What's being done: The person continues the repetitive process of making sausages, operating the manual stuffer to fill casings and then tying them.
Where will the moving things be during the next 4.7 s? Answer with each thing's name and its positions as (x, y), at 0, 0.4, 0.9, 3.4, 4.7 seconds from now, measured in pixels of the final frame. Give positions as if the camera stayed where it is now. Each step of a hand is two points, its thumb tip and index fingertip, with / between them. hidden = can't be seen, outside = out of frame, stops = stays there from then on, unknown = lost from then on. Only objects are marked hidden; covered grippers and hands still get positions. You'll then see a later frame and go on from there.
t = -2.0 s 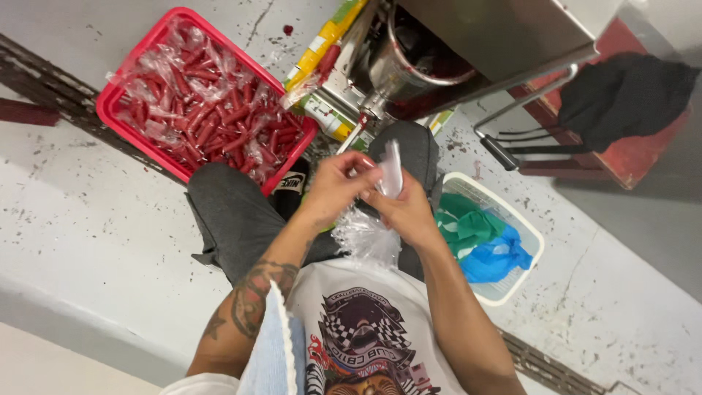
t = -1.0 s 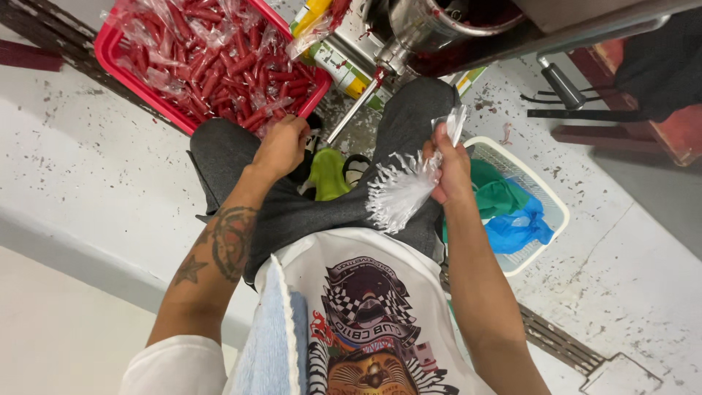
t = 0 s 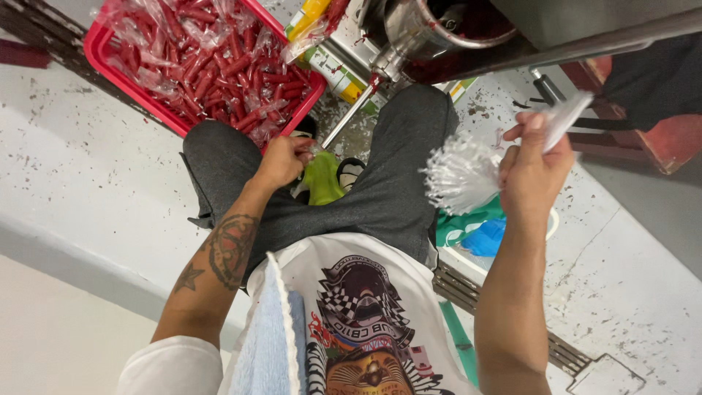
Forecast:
bundle of clear plastic casings: (488, 167) (449, 182) (501, 160) (600, 242) (377, 205)
metal crank with black grip: (548, 91) (548, 91) (546, 93) outside (534, 120)
left hand: (317, 161)/(319, 147) (321, 160)/(324, 148) (319, 162)/(316, 159) (334, 155)/(338, 149) (382, 148)/(389, 136)
right hand: (543, 123)/(524, 123) (490, 135)/(473, 136) (560, 110)/(546, 113) (652, 213)/(669, 205) (390, 167)/(396, 176)

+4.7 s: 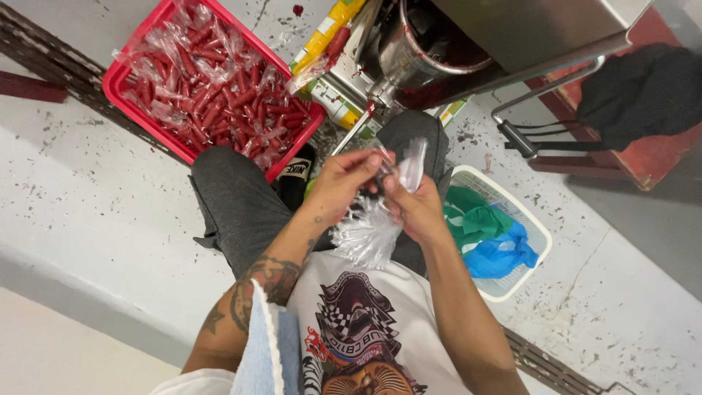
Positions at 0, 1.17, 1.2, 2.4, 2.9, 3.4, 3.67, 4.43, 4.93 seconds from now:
bundle of clear plastic casings: (378, 219) (403, 204) (403, 204) hidden hidden (657, 204) (490, 265) (381, 219) (384, 223)
metal crank with black grip: (517, 138) (517, 138) (517, 138) hidden hidden (652, 70) (531, 206) (523, 214) (523, 214)
clear sausage casing: (384, 162) (318, 166) (321, 167) (331, 165) (318, 181) (320, 179) (322, 170) hidden hidden
left hand: (382, 164)/(388, 155) (314, 181)/(320, 175) (319, 181)/(322, 176) (348, 155)/(347, 157) (335, 168)/(335, 171) (335, 176)/(339, 170) (329, 175)/(334, 170) (389, 169)/(385, 150) (380, 161)/(387, 158)
right hand: (390, 183)/(395, 192) (422, 160)/(422, 178) (423, 160)/(422, 179) unknown

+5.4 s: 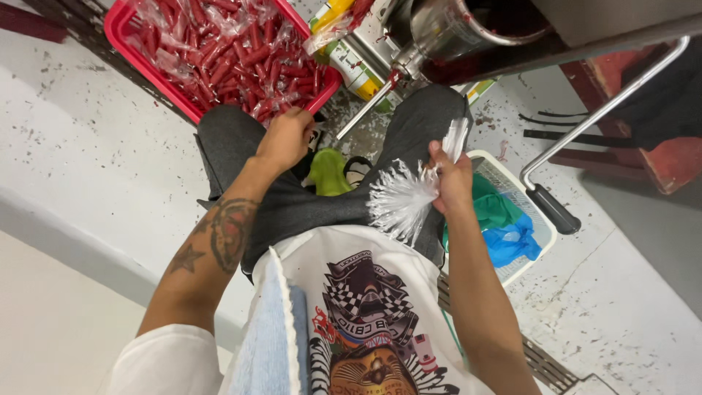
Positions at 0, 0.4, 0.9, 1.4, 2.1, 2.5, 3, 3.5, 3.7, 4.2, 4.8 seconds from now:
bundle of clear plastic casings: (411, 192) (412, 191) (490, 216) (697, 71) (536, 154) (581, 136) (399, 205) (406, 200) (403, 200) (402, 197) (410, 190)
metal crank with black grip: (553, 208) (553, 208) (530, 185) outside (577, 91) (682, 55) (693, 40) stops
clear sausage casing: (307, 124) (328, 130) (390, 81) (369, 109) (330, 147) (327, 155) (275, 80) hidden hidden hidden hidden
clear sausage casing: hidden hidden hidden hidden hidden hidden hidden hidden hidden (419, 137) (307, 130)
left hand: (313, 135)/(314, 131) (323, 151)/(327, 148) (398, 82)/(396, 106) (367, 127)/(366, 132) (351, 138)/(354, 139) (345, 152)/(352, 146) (291, 104)/(275, 81) (426, 169)/(412, 147) (420, 158)/(408, 147) (418, 137)/(423, 129) (305, 141)/(309, 133)
right hand: (434, 146)/(437, 156) (431, 151)/(434, 159) (522, 200)/(542, 184) outside (580, 105)/(572, 110) (664, 64)/(649, 72) (422, 150)/(414, 161) (389, 180)/(401, 154) (394, 178)/(404, 171) (418, 160)/(416, 170) (446, 133)/(435, 150)

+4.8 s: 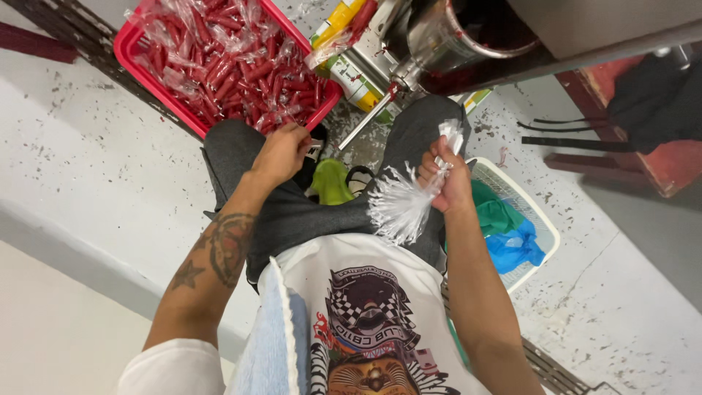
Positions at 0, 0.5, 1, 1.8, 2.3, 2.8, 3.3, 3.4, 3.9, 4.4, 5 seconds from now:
bundle of clear plastic casings: (411, 197) (411, 201) (597, 119) (504, 246) (494, 238) (410, 229) (405, 202) (401, 201) (409, 192) (412, 195) (489, 172)
metal crank with black grip: (671, 55) (671, 55) (694, 53) (538, 208) (522, 194) (579, 111) (579, 111) (579, 111) (579, 111) (579, 111) (547, 105)
clear sausage casing: (310, 142) (334, 147) (387, 94) (334, 159) (328, 166) (294, 101) hidden hidden hidden hidden hidden
clear sausage casing: hidden hidden hidden hidden hidden hidden (407, 147) (413, 144) (362, 155) (317, 138) (379, 110)
left hand: (308, 152)/(313, 144) (332, 159)/(334, 155) (381, 79)/(392, 102) (347, 151)/(351, 155) (350, 160)/(351, 154) (306, 130)/(278, 97) (399, 145)/(396, 119) (404, 158)/(406, 135) (367, 161)/(353, 144) (312, 156)/(320, 150) (386, 111)/(380, 129)
right hand: (445, 142)/(435, 158) (445, 144)/(436, 161) (664, 48)/(682, 22) (537, 219)/(548, 210) (515, 206)/(532, 199) (422, 176)/(424, 180) (411, 169)/(414, 174) (415, 167)/(416, 176) (443, 151)/(431, 162) (448, 150)/(438, 162) (532, 133)/(547, 126)

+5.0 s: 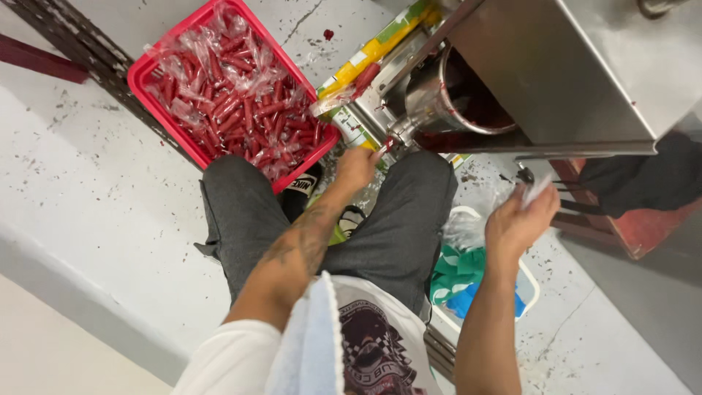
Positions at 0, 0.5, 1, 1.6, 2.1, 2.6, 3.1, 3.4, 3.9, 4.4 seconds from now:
bundle of clear plastic casings: (474, 225) (540, 282) (660, 207) (566, 278) (417, 238) (390, 242) (389, 239) (388, 242) (405, 239) (410, 241)
metal crank with black grip: (526, 178) (582, 294) (663, 133) (626, 197) (528, 194) stops
clear sausage casing: (375, 157) (355, 176) (331, 194) (330, 200) (263, 142) hidden hidden hidden hidden hidden
clear sausage casing: hidden hidden hidden hidden hidden hidden hidden (399, 190) (356, 212) (316, 187)
left hand: (382, 159)/(375, 174) (355, 182)/(352, 190) (352, 185)/(351, 187) (348, 198)/(351, 195) (309, 178)/(309, 168) (409, 234)/(415, 221) (391, 191)/(401, 166) (399, 191)/(401, 171) (358, 199)/(347, 185) (312, 193)/(318, 188)
right hand: (514, 193)/(527, 188) (594, 289)/(608, 297) (652, 344)/(656, 349) (558, 263)/(560, 264) (449, 207)/(447, 202) (385, 235)/(389, 231) (392, 210)/(394, 213) (396, 203)/(398, 210) (427, 195)/(423, 217) (424, 195)/(430, 213)

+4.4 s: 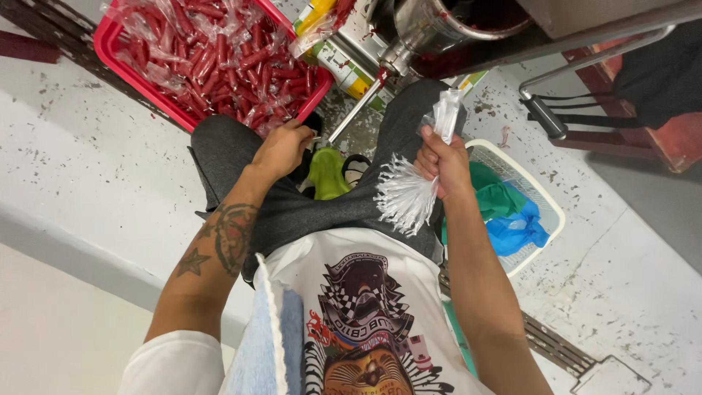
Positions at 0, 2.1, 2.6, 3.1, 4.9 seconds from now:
bundle of clear plastic casings: (415, 184) hidden hidden (506, 235) (402, 211)
metal crank with black grip: (545, 116) hidden hidden (553, 173) (552, 201)
clear sausage casing: (313, 140) (329, 149) (324, 151) (328, 154) hidden
left hand: (309, 147)/(315, 141) (348, 138)/(349, 137) (347, 140)/(348, 140) (337, 151)/(348, 142) (263, 180)/(275, 181)

